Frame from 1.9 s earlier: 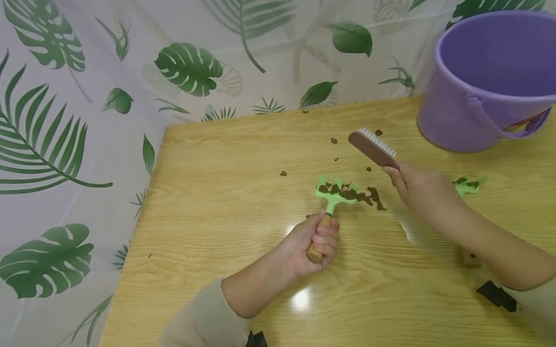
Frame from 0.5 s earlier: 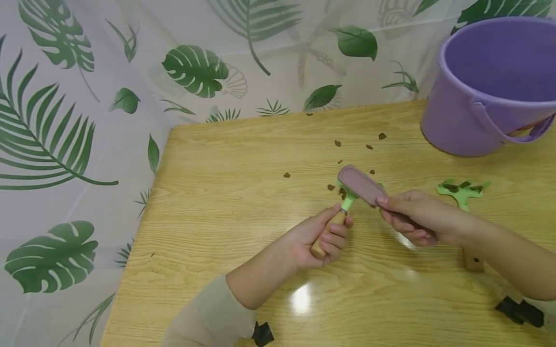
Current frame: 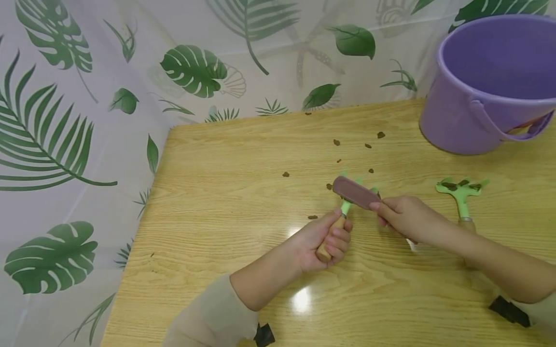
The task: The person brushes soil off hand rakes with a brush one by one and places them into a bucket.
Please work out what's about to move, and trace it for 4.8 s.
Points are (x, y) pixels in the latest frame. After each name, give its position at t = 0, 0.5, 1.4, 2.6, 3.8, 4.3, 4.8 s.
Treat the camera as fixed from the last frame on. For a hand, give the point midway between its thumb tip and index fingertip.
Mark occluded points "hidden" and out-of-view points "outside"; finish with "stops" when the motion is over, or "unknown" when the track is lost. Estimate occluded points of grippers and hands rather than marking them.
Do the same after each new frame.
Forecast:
green hand rake with wooden handle: (344, 212) (337, 209) (334, 206) (324, 209) (327, 206) (333, 210) (337, 209)
mauve brush with white bristles: (372, 202) (364, 195) (361, 192) (400, 164) (369, 204) (359, 205) (357, 167)
left hand: (346, 212) (341, 212) (337, 208) (326, 210) (330, 206) (335, 212) (341, 210)
right hand: (377, 212) (373, 205) (373, 202) (393, 173) (372, 212) (363, 212) (358, 179)

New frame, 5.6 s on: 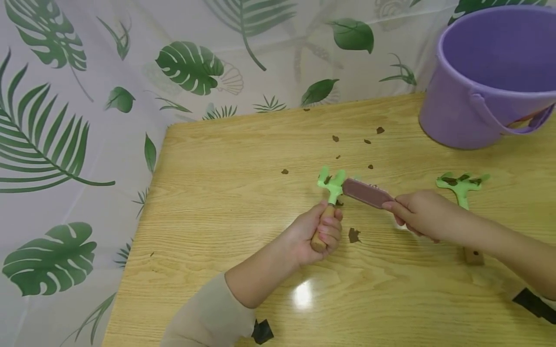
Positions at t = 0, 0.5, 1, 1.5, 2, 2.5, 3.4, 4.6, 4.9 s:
green hand rake with wooden handle: (332, 202) (338, 213) (337, 201) (337, 195) (339, 195) (340, 198) (339, 211) (323, 205) (321, 206)
mauve brush with white bristles: (387, 202) (370, 204) (350, 187) (385, 178) (387, 203) (366, 198) (395, 161) (360, 210) (368, 205)
left hand: (335, 203) (338, 213) (340, 203) (344, 194) (342, 190) (345, 197) (343, 215) (322, 210) (322, 212)
right hand: (390, 210) (375, 212) (358, 198) (382, 184) (381, 212) (366, 207) (392, 171) (361, 218) (367, 212)

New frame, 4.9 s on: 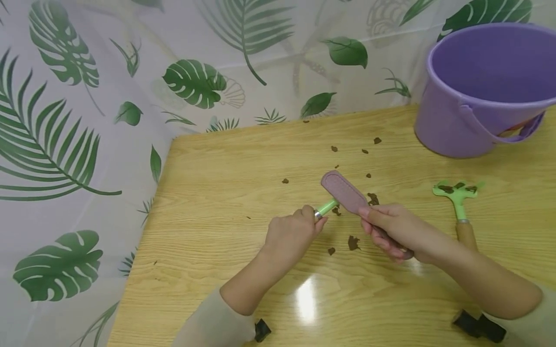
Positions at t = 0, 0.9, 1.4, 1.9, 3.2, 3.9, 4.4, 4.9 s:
green hand rake with wooden handle: (320, 213) (316, 209) (313, 202) (315, 204) (309, 200) (317, 204) stops
mauve brush with white bristles: (365, 211) (400, 193) (387, 193) (372, 200) (402, 180) (386, 180) (371, 189) (379, 188)
left hand: (321, 219) (320, 208) (318, 202) (320, 204) (316, 201) (322, 204) stops
right hand: (364, 218) (399, 200) (393, 202) (380, 209) (403, 188) (392, 189) (381, 197) (384, 198)

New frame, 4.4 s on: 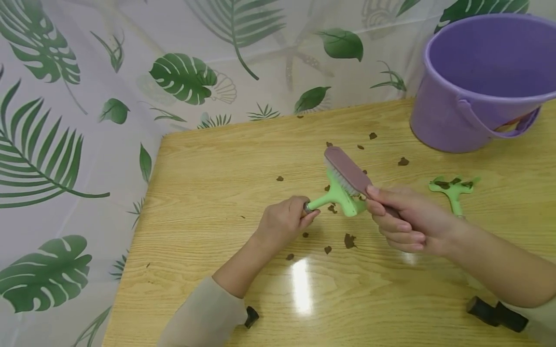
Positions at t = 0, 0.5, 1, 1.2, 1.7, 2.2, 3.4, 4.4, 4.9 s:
green hand rake with wooden handle: (312, 205) (310, 205) (304, 204) (304, 205) (301, 200) (312, 206) (312, 211) (307, 217) (310, 215)
mauve brush with white bristles: (367, 189) (375, 187) (385, 187) (385, 188) (385, 211) (374, 205) (388, 199) (411, 204) (387, 202)
left hand: (317, 204) (317, 205) (311, 202) (312, 203) (309, 200) (318, 206) (321, 211) (315, 220) (319, 221)
right hand: (378, 197) (381, 198) (385, 195) (385, 196) (396, 219) (384, 214) (398, 212) (422, 216) (397, 214)

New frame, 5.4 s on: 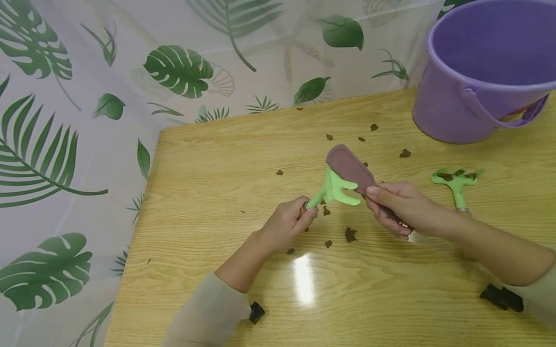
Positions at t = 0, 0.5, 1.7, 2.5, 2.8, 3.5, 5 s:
mauve brush with white bristles: (368, 187) (365, 175) (396, 172) (371, 203) (361, 199) (360, 194) (359, 199)
right hand: (375, 200) (372, 189) (399, 188) (376, 213) (367, 209) (369, 203) (371, 207)

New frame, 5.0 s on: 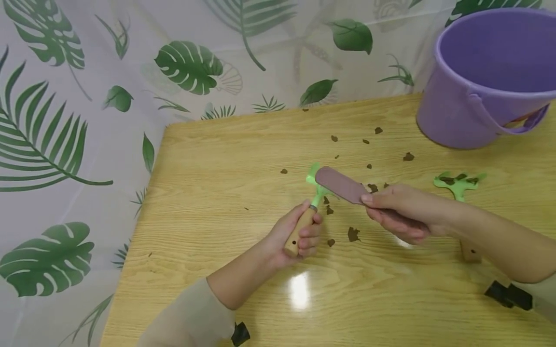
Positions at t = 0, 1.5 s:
green hand rake with wooden handle: (314, 203) (323, 210)
mauve brush with white bristles: (365, 198) (374, 172)
right hand: (377, 206) (372, 187)

